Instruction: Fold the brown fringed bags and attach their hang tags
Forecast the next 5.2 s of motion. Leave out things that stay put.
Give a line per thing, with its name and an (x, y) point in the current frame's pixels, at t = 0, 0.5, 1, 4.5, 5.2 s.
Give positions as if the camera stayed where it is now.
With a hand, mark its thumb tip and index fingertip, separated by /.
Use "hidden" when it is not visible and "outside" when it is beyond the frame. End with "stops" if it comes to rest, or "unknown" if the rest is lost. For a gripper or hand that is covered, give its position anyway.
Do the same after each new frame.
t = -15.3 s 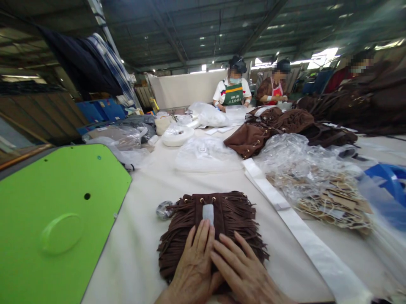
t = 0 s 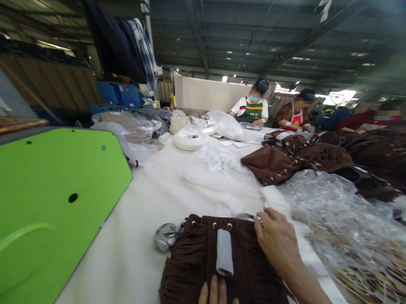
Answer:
translucent paper wrapping strip: (223, 205) (223, 202) (226, 189) (231, 247) (232, 246)
right hand: (252, 216)/(250, 216) (217, 187)/(219, 192) (226, 179)/(226, 179) unknown

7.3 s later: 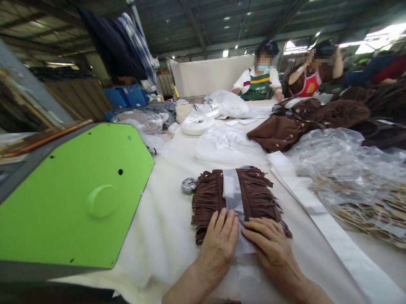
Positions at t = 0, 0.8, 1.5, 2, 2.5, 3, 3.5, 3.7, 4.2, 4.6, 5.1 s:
translucent paper wrapping strip: (234, 201) (236, 204) (236, 203) (236, 207) (238, 209) (237, 210) (236, 203) (236, 202) (237, 203) stops
left hand: (231, 237)/(237, 220) (184, 221)/(194, 208) (237, 232)/(243, 226) (219, 225)/(231, 202) (235, 188)/(233, 189) (232, 189)/(226, 187) (238, 235)/(248, 230) (236, 236)/(245, 232) (236, 237)/(246, 230) (239, 244)/(246, 235) (243, 242)/(243, 236)
right hand: (253, 239)/(240, 231) (248, 240)/(241, 234) (255, 241)/(244, 233) (257, 242)/(244, 236) (256, 244)/(243, 238) (257, 248)/(243, 242) (256, 246)/(242, 242) (255, 248)/(243, 246) (253, 253)/(245, 254) (247, 258)/(245, 259) (255, 283)/(249, 269)

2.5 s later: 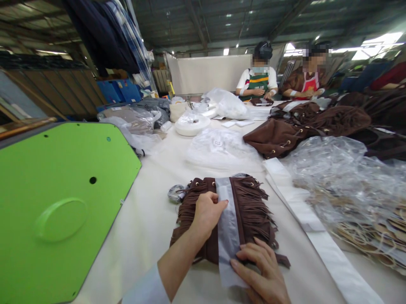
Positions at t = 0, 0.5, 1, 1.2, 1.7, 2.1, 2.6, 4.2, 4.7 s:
left hand: (226, 201)/(224, 201) (223, 201)/(217, 198) (226, 263)/(237, 257) (223, 264)/(234, 259) (224, 264)/(235, 256) (226, 272)/(235, 261) (231, 270)/(232, 261) (225, 276)/(234, 263) (224, 253)/(221, 226)
right hand: (246, 272)/(232, 264) (246, 279)/(231, 269) (246, 277)/(230, 271) (245, 279)/(231, 275) (242, 284)/(233, 285) (235, 292)/(232, 292) outside/(236, 303) unknown

